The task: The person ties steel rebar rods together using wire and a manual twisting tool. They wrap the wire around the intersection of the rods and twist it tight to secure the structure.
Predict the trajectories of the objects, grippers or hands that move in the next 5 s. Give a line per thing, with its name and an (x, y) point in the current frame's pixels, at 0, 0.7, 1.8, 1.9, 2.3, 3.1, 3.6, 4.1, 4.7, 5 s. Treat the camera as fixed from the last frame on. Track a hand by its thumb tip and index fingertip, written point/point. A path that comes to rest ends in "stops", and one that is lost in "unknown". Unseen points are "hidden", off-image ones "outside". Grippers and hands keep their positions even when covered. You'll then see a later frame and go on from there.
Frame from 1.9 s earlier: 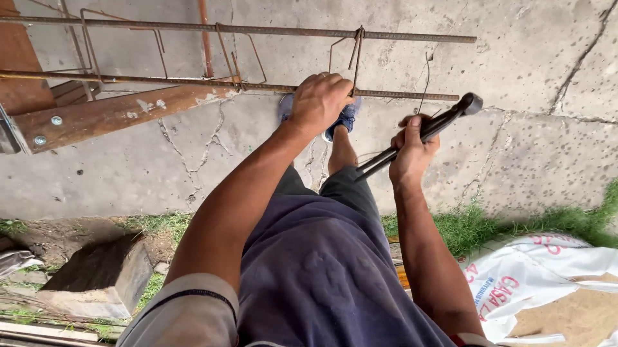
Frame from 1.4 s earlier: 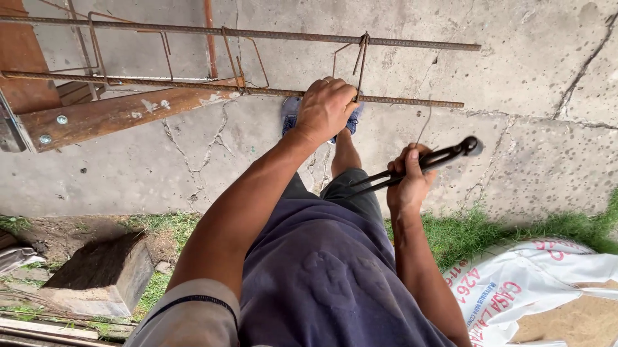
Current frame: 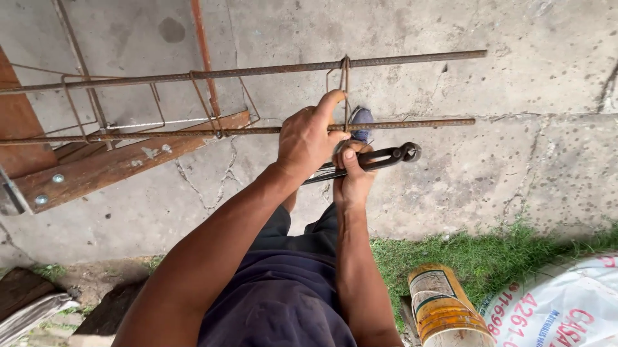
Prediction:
black long-handled pincers: (367, 161) (372, 144) (374, 143) (375, 143) (376, 132) (376, 136) (375, 126) (377, 132) stops
thin tie wire: (338, 166) (346, 156) (344, 150) (346, 149) (346, 144) (349, 146) (348, 142) (348, 143) (351, 150) (353, 149)
left hand: (341, 131)/(342, 92) (351, 133)/(357, 101) (344, 146)/(342, 119) (341, 145)/(340, 124) (333, 124)/(333, 118) (336, 114)/(336, 92) (340, 124)/(339, 92) (351, 101)/(353, 100) (354, 132)/(348, 129) (355, 130)/(347, 131)
right hand: (347, 146)/(352, 147) (346, 129)/(358, 125) (347, 128)/(350, 133) (347, 127)/(350, 132) (348, 126)/(353, 131) (347, 123)/(351, 129) (347, 120)/(352, 124) (349, 125)/(354, 133) (348, 121)/(355, 129) (350, 128)/(357, 133)

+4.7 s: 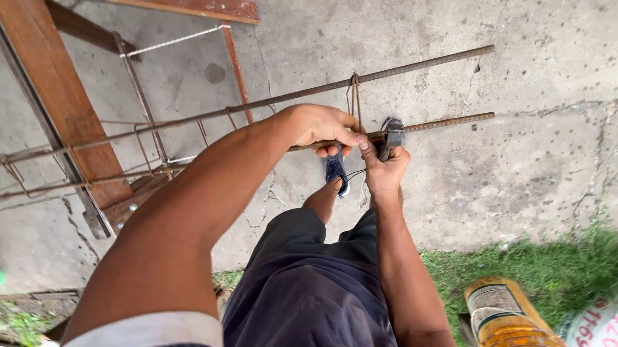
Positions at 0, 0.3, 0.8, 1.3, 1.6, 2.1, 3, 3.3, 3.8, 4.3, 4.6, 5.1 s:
black long-handled pincers: (389, 143) (389, 144) (391, 143) (377, 188) (375, 193) (357, 205) (343, 224) (347, 223) (346, 220) (342, 221) (342, 222) (351, 220)
thin tie wire: (364, 159) (366, 158) (358, 164) (356, 173) (361, 170) (351, 161) (347, 162) (345, 166) (337, 169) (334, 173) (335, 173) (369, 154)
left hand: (365, 142)/(361, 140) (364, 141)/(359, 142) (367, 145)/(361, 143) (365, 146)/(364, 144) (368, 148)/(371, 146) (360, 160)/(369, 146) (353, 160)/(361, 152) (357, 157)/(363, 151) (352, 161)/(361, 152) (351, 162)/(361, 152) (350, 158)/(360, 149) (338, 157)/(341, 135)
right hand: (358, 133)/(365, 139) (361, 139)/(369, 143) (360, 147)/(367, 145) (362, 165)/(357, 166) (361, 172)/(363, 171) (343, 189)/(363, 179) (326, 232)/(332, 224) (329, 231)/(337, 221) (328, 225)/(329, 225) (328, 227)/(331, 219) (328, 225)/(325, 230) (333, 223)/(338, 234)

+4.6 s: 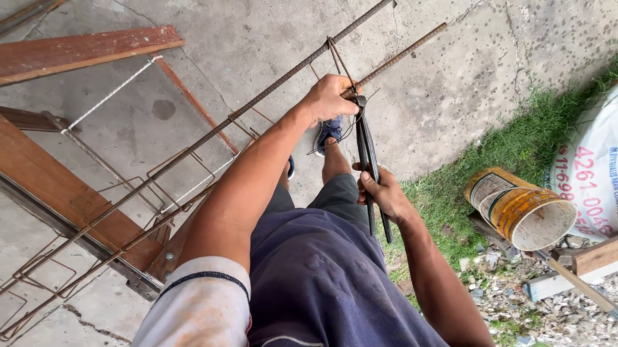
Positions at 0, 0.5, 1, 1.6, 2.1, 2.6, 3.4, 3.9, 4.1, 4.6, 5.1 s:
black long-handled pincers: (370, 164) (371, 161) (371, 153) (389, 148) (385, 166) (386, 151) (397, 152) (383, 198) (345, 229) (219, 323) outside
thin tie wire: (346, 128) (363, 101) (359, 109) (407, 135) (384, 137) (390, 145) (398, 157) (357, 245) hidden hidden hidden
left hand: (353, 110)/(355, 100) (349, 110)/(341, 91) (379, 97)/(379, 124) (393, 108)/(386, 119) (389, 105)/(383, 130) (391, 102)/(385, 120) (394, 108)/(385, 121) (378, 227)/(374, 210) (326, 289)/(328, 267) outside outside
right hand: (362, 171)/(358, 179) (361, 170)/(368, 179) (368, 175)/(377, 175) (399, 187)/(404, 191) (415, 209)/(388, 203) (386, 198)/(399, 193) (406, 200)/(420, 178) (409, 244)/(403, 238) (389, 266)/(384, 265) outside outside

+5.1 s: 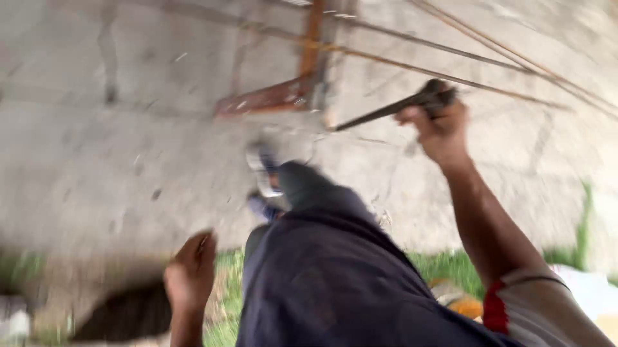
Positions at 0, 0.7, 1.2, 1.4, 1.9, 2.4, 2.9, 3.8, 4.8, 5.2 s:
black long-handled pincers: (406, 106) (310, 87) (310, 73) stops
thin tie wire: hidden hidden (8, 90) outside outside outside outside outside outside outside
rectangular steel stirrup: hidden hidden outside outside outside (163, 11) (180, 6) (180, 17) stops
left hand: (210, 242)/(209, 233) (160, 166)/(161, 168) (19, 112)/(32, 124) outside/(2, 77) outside outside outside outside outside outside
right hand: (402, 106)/(404, 112) (330, 83)/(336, 73) (318, 64)/(344, 26) (305, 73)/(335, 45) (210, 50)/(215, 44) (148, 13)/(157, 17) (150, 13)/(166, 13) outside outside outside/(6, 78)

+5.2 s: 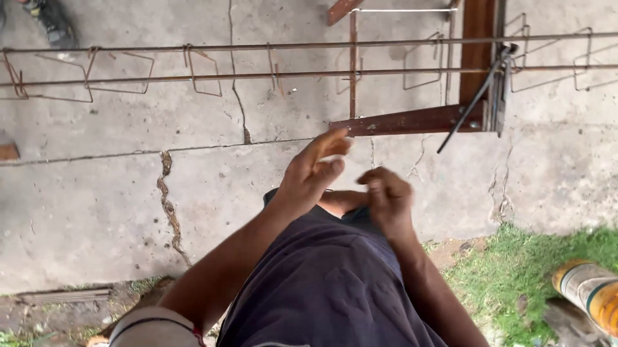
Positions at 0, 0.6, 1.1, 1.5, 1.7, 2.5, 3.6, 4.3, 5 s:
thin tie wire: (356, 152) (362, 139) (363, 121) (399, 119) (377, 128) (361, 81) (363, 67) (356, 83) (359, 77)
left hand: (343, 164)/(345, 140) (310, 65)/(335, 86) (341, 49)/(352, 80) (349, 80)/(357, 44) (356, 82)/(369, 49) (354, 78)/(360, 49) (358, 73)/(363, 51) (359, 70)/(361, 63) (360, 55)/(358, 72)
right hand: (376, 173)/(361, 181) (380, 168)/(369, 167) (372, 141)/(354, 143) (397, 128)/(395, 123) (377, 135)/(377, 128) (356, 84)/(357, 82) stops

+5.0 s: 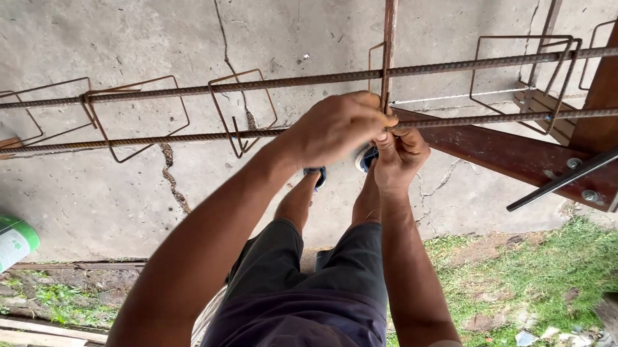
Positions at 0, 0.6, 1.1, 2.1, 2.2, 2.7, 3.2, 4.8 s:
rectangular steel stirrup: (379, 82) (378, 86) (378, 87) (381, 87) (382, 83) (377, 86) (376, 86) (359, 73)
left hand: (384, 126)/(381, 137) (379, 146)/(377, 105) (362, 146)/(368, 123) (370, 137)/(360, 89) (372, 131)/(361, 87) (364, 140)/(380, 123) (362, 126)/(369, 108) (390, 134)/(369, 143)
right hand: (381, 129)/(381, 133) (382, 133)/(386, 139) (379, 131)/(385, 136) (382, 128)/(383, 135) (382, 130)/(383, 137) (377, 130)/(380, 138) (377, 130)/(379, 136) (466, 182)/(466, 184)

